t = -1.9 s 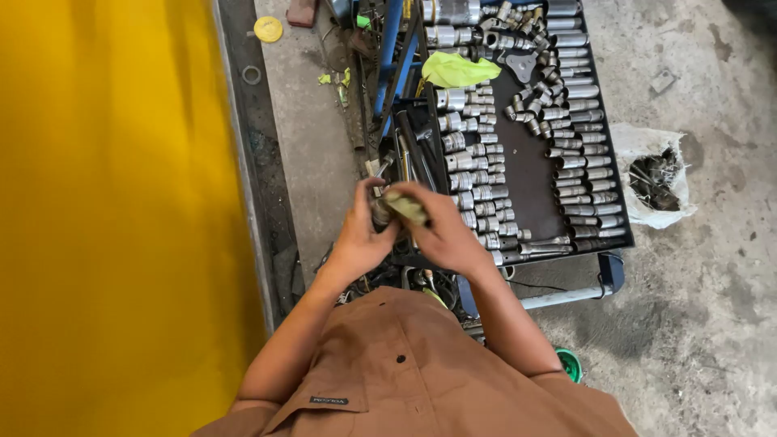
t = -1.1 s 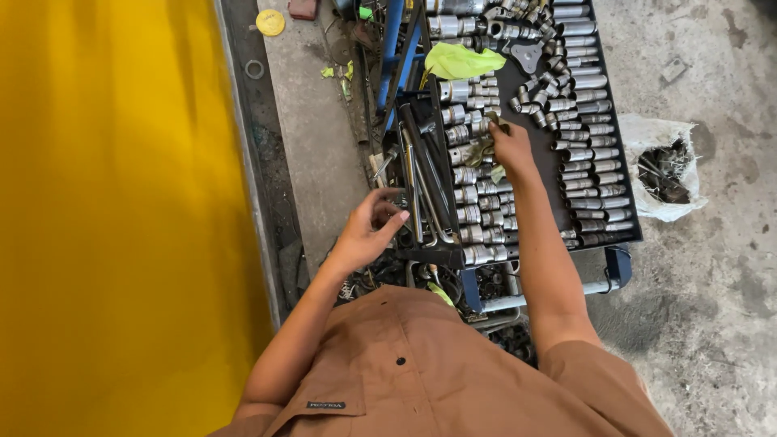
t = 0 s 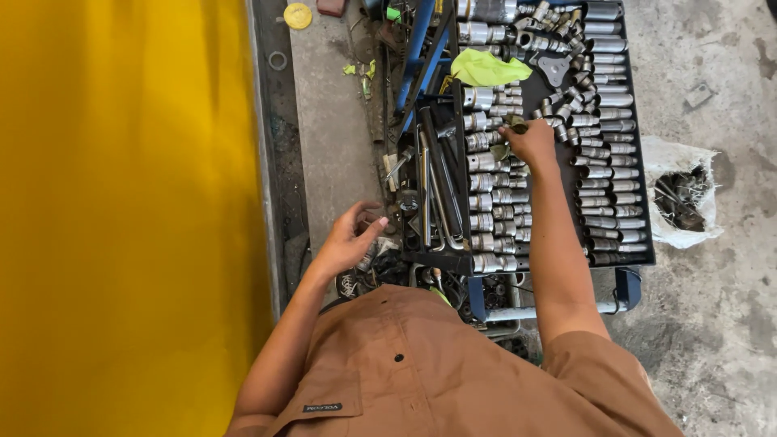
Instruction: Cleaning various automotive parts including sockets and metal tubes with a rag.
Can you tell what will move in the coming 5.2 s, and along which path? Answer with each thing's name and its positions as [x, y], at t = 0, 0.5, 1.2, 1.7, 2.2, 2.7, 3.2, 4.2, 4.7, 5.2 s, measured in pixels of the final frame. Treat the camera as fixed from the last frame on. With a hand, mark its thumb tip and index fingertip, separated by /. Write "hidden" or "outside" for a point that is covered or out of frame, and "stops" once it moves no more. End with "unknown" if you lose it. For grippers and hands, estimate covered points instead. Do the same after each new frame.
dirty olive-green rag: [507, 141] [511, 116] [376, 193] [348, 218] [344, 234] [337, 240] [333, 238] [327, 250] [364, 217] [366, 229]
short chrome socket: hidden [497, 120] [360, 207] [342, 213] [339, 209] [337, 211] [335, 217] [332, 227] [342, 226] [350, 241]
left hand: [384, 222]/[380, 206] [383, 221]/[379, 206] [347, 196]/[370, 202] [327, 205]/[355, 201] [326, 207]/[347, 212] [322, 215]/[344, 215] [324, 220]/[347, 220] [317, 219]/[345, 226] [352, 229]/[343, 227] [361, 251]/[347, 219]
right hand: [500, 131]/[517, 132] [497, 119]/[500, 118] [360, 208]/[355, 198] [354, 228]/[332, 197] [362, 243]/[340, 221] [355, 238]/[337, 222] [356, 242]/[343, 223] [350, 256]/[338, 247] [363, 227]/[351, 222] [363, 232]/[350, 233]

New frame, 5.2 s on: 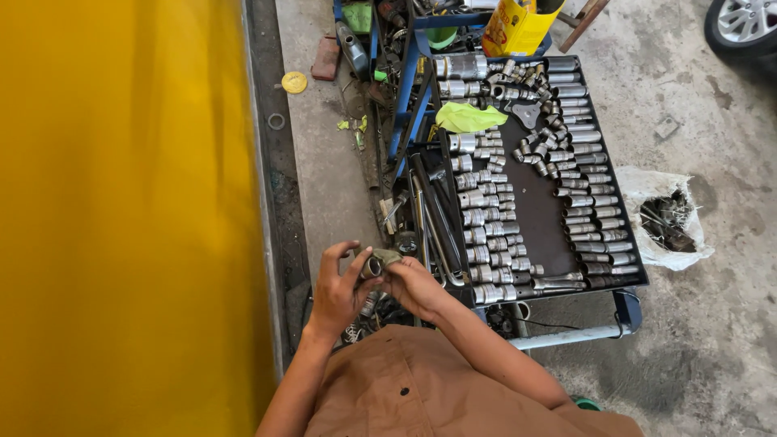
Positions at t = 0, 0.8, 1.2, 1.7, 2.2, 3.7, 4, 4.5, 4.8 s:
dirty olive-green rag: [386, 259] [396, 253] [398, 256] [398, 257] [397, 257] [378, 265] [377, 275] [381, 269] [380, 269]
short chrome socket: [371, 267] [381, 260] [375, 260] [372, 257] [366, 259] [364, 279] [366, 291] [372, 285] [374, 283]
left hand: [382, 277]/[368, 246] [393, 270]/[367, 246] [380, 267]/[373, 262] [387, 268]/[375, 253] [370, 264]/[366, 255] [383, 290]/[373, 274] [387, 309]/[380, 281] [380, 299]/[378, 273] [381, 293]/[376, 270]
right hand: [384, 262]/[372, 262] [386, 259]/[376, 252] [389, 262]/[386, 254] [389, 260]/[387, 248] [385, 273]/[384, 233] [389, 279]/[382, 268] [387, 283]/[382, 275] [388, 280]/[381, 270] [389, 276]/[385, 259]

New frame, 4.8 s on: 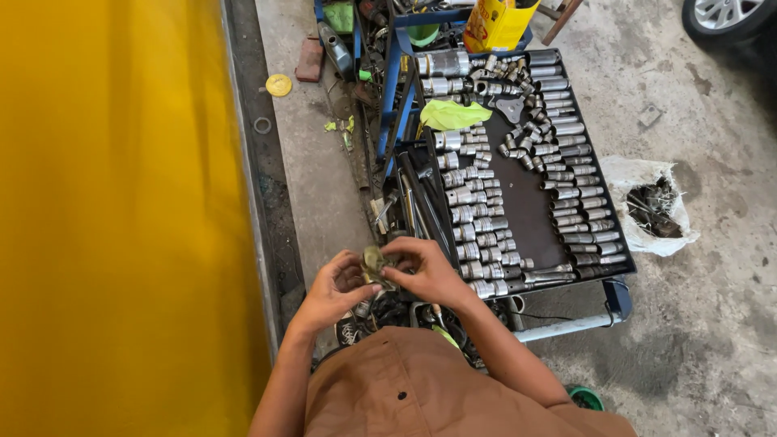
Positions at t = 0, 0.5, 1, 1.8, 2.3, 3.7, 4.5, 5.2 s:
dirty olive-green rag: [375, 263] [376, 265] [369, 280] [362, 272] [360, 279] [458, 252] [490, 177] [488, 140]
short chrome socket: [369, 278] [368, 283] [362, 272] [352, 288] [354, 278] [489, 194] [506, 138] [496, 130]
left hand: [376, 288]/[371, 265] [373, 290]/[369, 266] [365, 291]/[362, 259] [375, 296]/[360, 257] [372, 301]/[360, 255] [449, 240]/[444, 215] [463, 232]/[457, 209] [418, 240]/[415, 228]
right hand: [384, 271]/[379, 254] [387, 277]/[380, 263] [380, 290]/[372, 277] [371, 281]/[369, 267] [369, 283]/[365, 268] [463, 229]/[451, 248] [484, 157]/[481, 162] [475, 138]/[484, 139]

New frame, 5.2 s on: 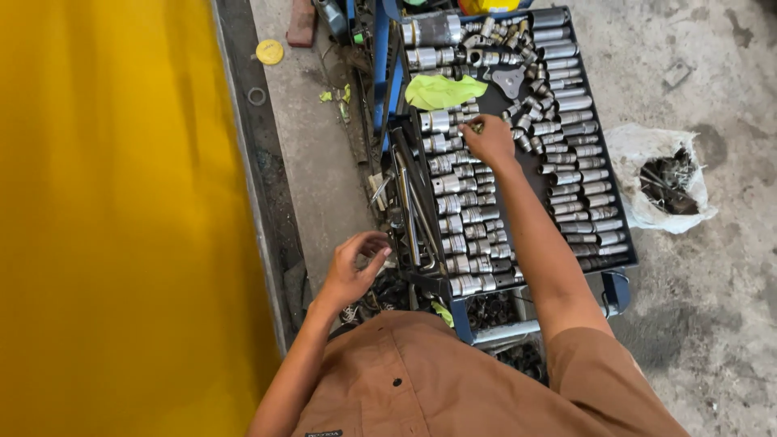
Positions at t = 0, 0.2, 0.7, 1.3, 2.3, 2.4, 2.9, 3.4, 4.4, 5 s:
dirty olive-green rag: [475, 129] [475, 131] [474, 138] [484, 121] [493, 126] [438, 172] [347, 248] [347, 265] [355, 263] [348, 257]
short chrome socket: hidden hidden hidden [481, 115] [476, 127] [419, 183] [350, 269] [333, 259] [335, 254] [332, 263]
left hand: [387, 251]/[384, 237] [387, 254]/[385, 239] [381, 257]/[377, 245] [374, 252]/[370, 239] [367, 240]/[374, 231] [353, 224]/[376, 214] [353, 254]/[355, 238] [335, 264]/[339, 239] [342, 263]/[338, 246] [347, 279]/[337, 256]
right hand: [460, 127]/[471, 127] [456, 128]/[468, 125] [462, 142]/[461, 132] [477, 134]/[499, 117] [474, 132]/[472, 129] [420, 196]/[418, 174] [357, 284]/[352, 224] [362, 274]/[352, 251] [349, 275]/[339, 249] [353, 262]/[344, 238]

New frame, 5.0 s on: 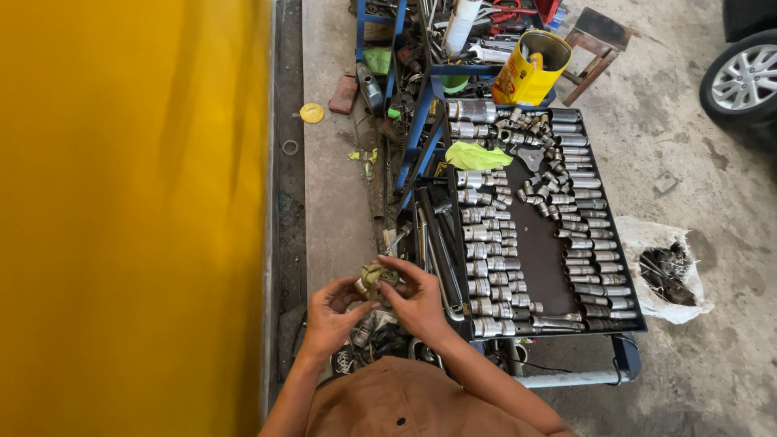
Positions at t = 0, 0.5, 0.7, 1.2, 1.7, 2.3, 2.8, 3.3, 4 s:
dirty olive-green rag: [379, 278] [370, 287] [371, 287] [372, 295] [376, 293] [369, 295] [369, 287] [367, 285] [367, 294]
short chrome socket: [362, 284] [353, 286] [369, 305] [356, 292] [353, 284] [352, 286] [359, 287] [362, 296] [358, 282]
left hand: [372, 303]/[366, 280] [362, 304]/[357, 282] [374, 319]/[370, 296] [365, 313]/[360, 286] [357, 302]/[349, 275] [360, 302]/[347, 276] [367, 303]/[357, 276] [374, 308]/[366, 288] [366, 304]/[357, 275]
right hand: [382, 284]/[378, 260] [372, 290]/[367, 275] [373, 292]/[370, 275] [373, 299]/[373, 281] [375, 301]/[367, 285] [374, 278]/[368, 273] [376, 278]/[367, 272] [376, 285]/[362, 278] [383, 286]/[372, 274]

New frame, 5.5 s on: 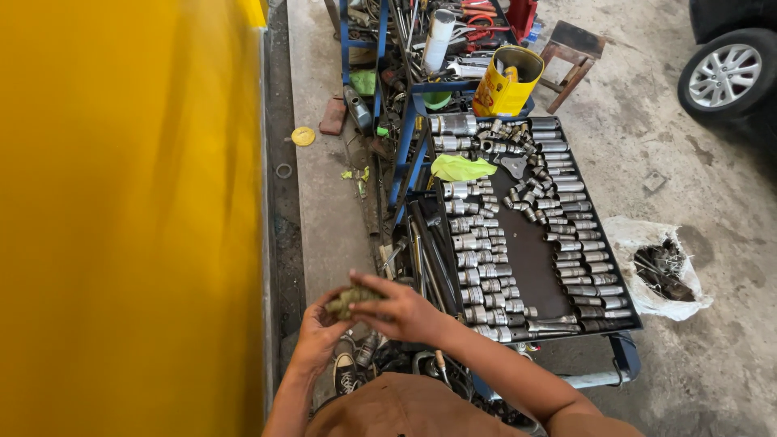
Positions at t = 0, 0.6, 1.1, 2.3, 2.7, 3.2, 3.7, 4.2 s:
dirty olive-green rag: [348, 300] [337, 301] [347, 304] [493, 205] [505, 197] [502, 193] [510, 193] [445, 208]
short chrome socket: [333, 311] [346, 298] [359, 286] [491, 190] [497, 183] hidden hidden hidden
small chrome socket: hidden hidden hidden [503, 177] [503, 177] [503, 177] [498, 176] [421, 196]
left hand: [354, 318]/[348, 290] [355, 312]/[349, 287] [359, 309]/[354, 282] [376, 285]/[381, 277] [364, 284]/[368, 279] [359, 287]/[364, 284] [357, 286]/[363, 283] [364, 273]/[375, 271]
right hand: [360, 329]/[350, 315] [361, 313]/[354, 303] [371, 326]/[364, 317] [498, 186]/[492, 190] [502, 181]/[501, 187] [491, 183]/[501, 182] [501, 173]/[500, 183] [430, 196]/[426, 194]

